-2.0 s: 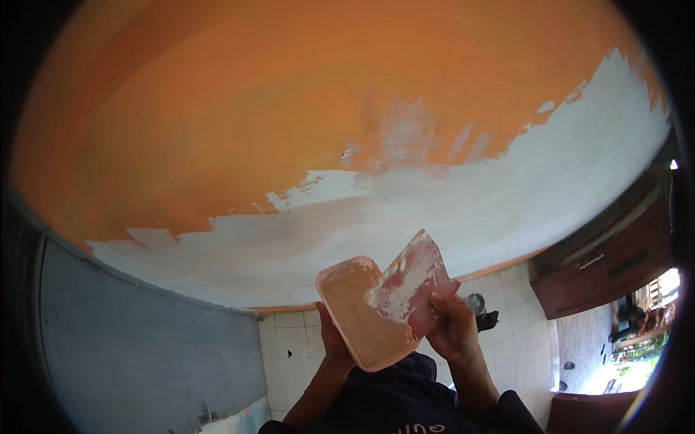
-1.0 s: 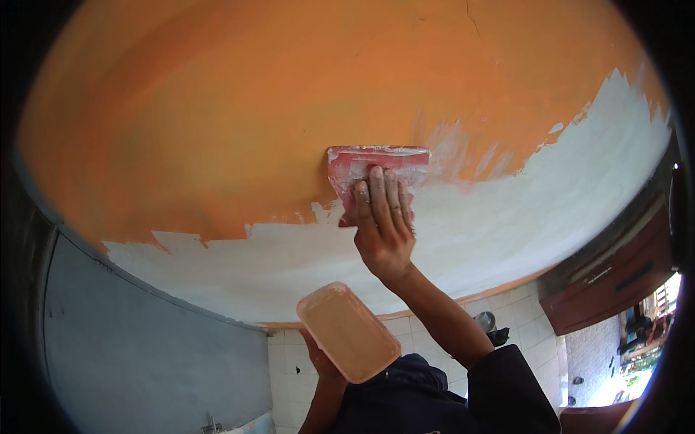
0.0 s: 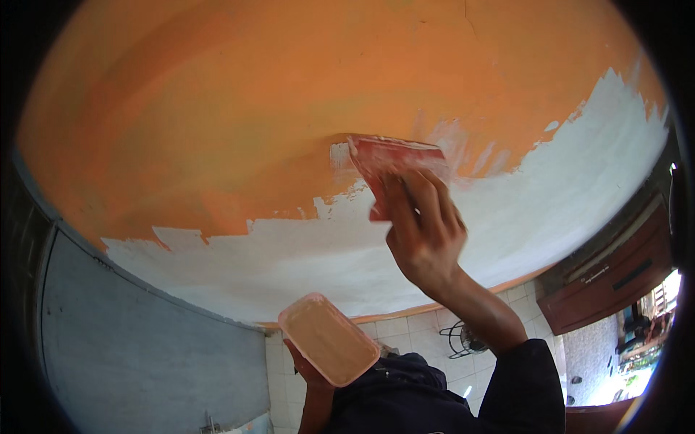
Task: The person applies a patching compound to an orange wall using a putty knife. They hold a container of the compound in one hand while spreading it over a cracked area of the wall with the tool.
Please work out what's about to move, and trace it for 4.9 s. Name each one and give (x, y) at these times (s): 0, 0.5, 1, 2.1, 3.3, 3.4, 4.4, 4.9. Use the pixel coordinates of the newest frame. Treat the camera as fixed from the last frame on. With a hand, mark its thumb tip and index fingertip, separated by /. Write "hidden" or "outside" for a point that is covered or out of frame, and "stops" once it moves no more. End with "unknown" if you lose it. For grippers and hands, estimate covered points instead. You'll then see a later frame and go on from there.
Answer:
pink plastic tub of patching compound: (329, 340) (329, 341) (322, 343) (318, 348) (316, 346) (317, 347) (320, 347) (311, 352)
red plastic putty scraper: (396, 170) (383, 214) (378, 203) (414, 200) (395, 190) (383, 181) (373, 221) (415, 205)
left hand: (284, 340)/(305, 316) (284, 342)/(305, 319) (278, 347)/(300, 323) (273, 352)/(295, 326) (274, 351)/(295, 325) (273, 349)/(295, 323) (275, 350)/(296, 326) (267, 357)/(286, 326)
right hand: (386, 214)/(393, 184) (387, 246)/(377, 221) (374, 229)/(362, 210) (401, 220)/(412, 210) (383, 212)/(385, 203) (369, 205)/(372, 194) (368, 240)/(361, 232) (392, 220)/(400, 216)

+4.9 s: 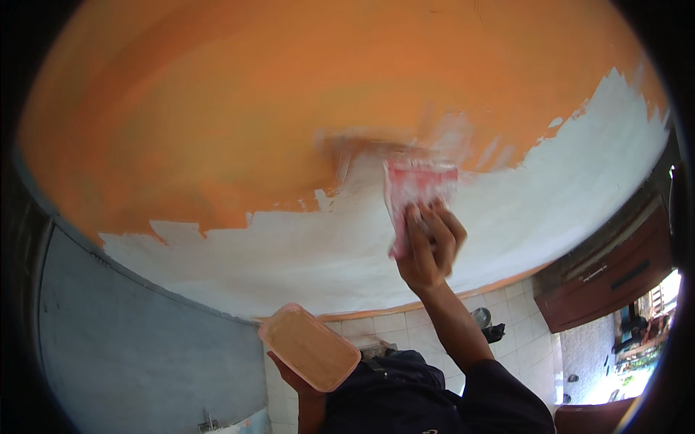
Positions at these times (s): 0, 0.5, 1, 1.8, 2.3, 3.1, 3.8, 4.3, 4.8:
pink plastic tub of patching compound: (311, 347) (312, 344) (306, 346) (308, 345) (309, 343) (300, 346) (303, 343) (329, 345) (364, 335)
red plastic putty scraper: (419, 199) (374, 266) (355, 234) (373, 247) (394, 210) (376, 263) (376, 249) (412, 303) (424, 320)
left hand: (267, 352)/(286, 321) (269, 347)/(286, 321) (262, 353)/(277, 325) (266, 352)/(282, 326) (267, 347)/(283, 320) (264, 348)/(278, 325) (263, 351)/(273, 327) (285, 347)/(304, 323) (325, 327)/(346, 310)
right hand: (395, 214)/(404, 209) (375, 284)/(368, 278) (357, 257)/(348, 248) (374, 272)/(367, 265) (383, 232)/(385, 225) (377, 280)/(376, 278) (377, 269)/(369, 262) (434, 311)/(421, 298) (449, 304)/(450, 277)

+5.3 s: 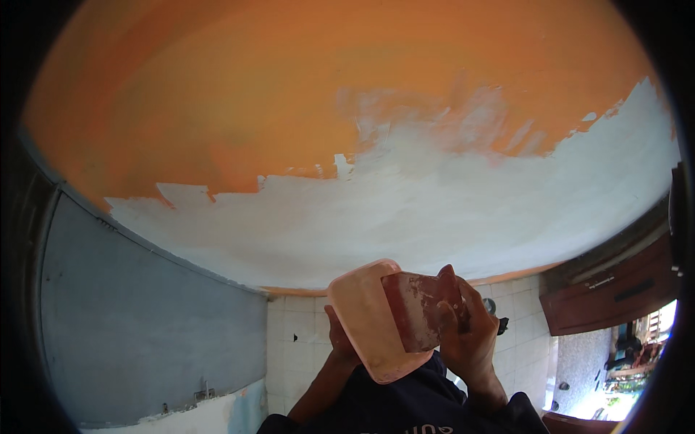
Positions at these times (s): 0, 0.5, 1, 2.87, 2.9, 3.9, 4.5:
pink plastic tub of patching compound: (377, 321) (374, 320) (374, 320) (357, 312) (357, 312) (355, 306) (354, 307)
red plastic putty scraper: (424, 310) (405, 316) (383, 312) (382, 313) (378, 312) (372, 296) (372, 291)
left hand: (322, 305)/(364, 279) (317, 304)/(358, 282) (317, 305)/(357, 283) (301, 302)/(338, 277) (300, 302)/(338, 276) (306, 296)/(339, 271) (303, 297)/(336, 272)
right hand: (446, 304)/(454, 278) (419, 316)/(429, 292) (387, 314)/(399, 294) (388, 308)/(385, 283) (386, 308)/(382, 282) (376, 292)/(378, 269) (382, 287)/(390, 270)

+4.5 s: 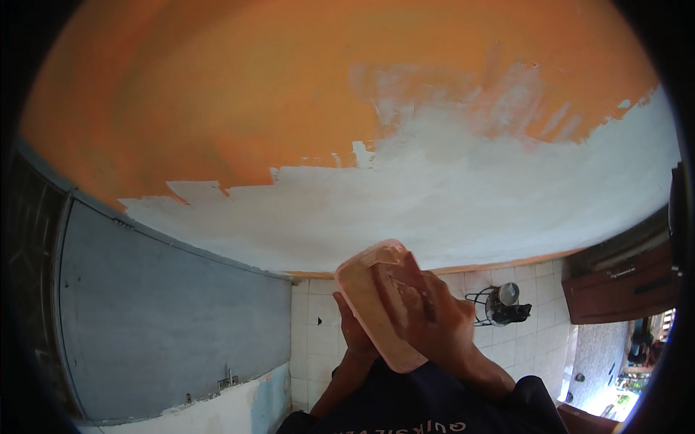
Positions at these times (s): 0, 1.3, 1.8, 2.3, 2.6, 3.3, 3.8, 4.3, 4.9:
pink plastic tub of patching compound: (383, 306) (394, 315) (391, 312) (389, 311) (387, 313) (389, 317) (407, 308) (441, 281) (435, 278)
red plastic putty scraper: (402, 294) (406, 295) (393, 295) (370, 303) (373, 305) (393, 301) (445, 300) (502, 241) (520, 201)
left hand: (330, 296)/(364, 270) (348, 300)/(388, 278) (344, 296)/(379, 275) (332, 299)/(366, 277) (328, 300)/(363, 277) (334, 298)/(371, 277) (366, 279)/(401, 259) (394, 261)/(435, 248) (387, 264)/(423, 247)
right hand: (413, 290)/(421, 272) (414, 295)/(420, 256) (393, 294)/(401, 260) (378, 311)/(383, 292) (374, 307)/(377, 285) (405, 294)/(407, 272) (470, 277)/(459, 273) (516, 260)/(508, 246) (536, 221)/(523, 210)

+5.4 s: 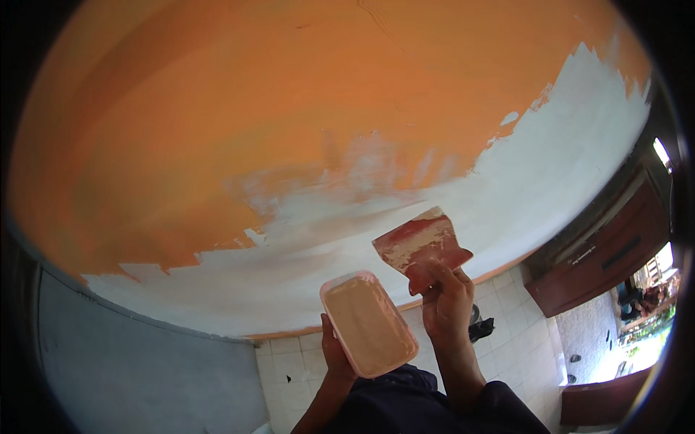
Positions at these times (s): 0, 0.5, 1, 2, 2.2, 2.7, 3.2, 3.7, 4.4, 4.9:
pink plastic tub of patching compound: (368, 324) (346, 331) (325, 329) (313, 347) (312, 345) (324, 349) (312, 349) (319, 353) stops
red plastic putty scraper: (424, 250) (393, 209) (319, 201) (373, 206) (357, 204) (456, 228) (351, 231) (427, 205) (447, 229) (405, 249)
left hand: (321, 317)/(352, 300) (305, 328)/(329, 310) (288, 329)/(303, 308) (277, 345)/(299, 326) (278, 338)/(303, 320) (286, 344)/(308, 329) (278, 342)/(302, 326) (283, 348)/(305, 330) (284, 353)/(304, 335) (279, 357)/(298, 336)
right hand: (436, 263)/(427, 257) (374, 211)/(370, 218) (289, 227)/(299, 229) (357, 240)/(368, 215) (341, 240)/(347, 217) (448, 249)/(440, 248) (344, 255)/(345, 235) (424, 231)/(425, 214) (439, 245)/(445, 235) (411, 267)/(402, 259)

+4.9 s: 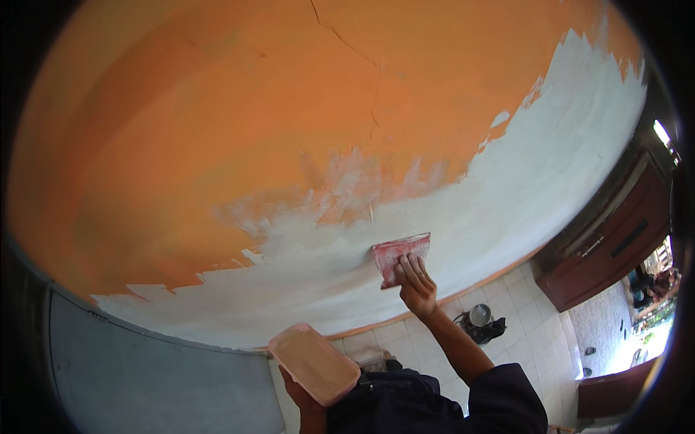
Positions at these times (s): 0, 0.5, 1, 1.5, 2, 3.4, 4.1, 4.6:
red plastic putty scraper: (401, 257) (385, 226) (426, 266) (409, 274) (400, 222) (443, 224) (400, 225) (393, 278)
right hand: (407, 276)/(397, 268) (388, 246)/(382, 236) (429, 284)/(426, 277) (419, 288)/(411, 281) (409, 245)/(403, 234) (450, 243)/(445, 232) (408, 244)/(402, 234) (406, 297)/(396, 286)

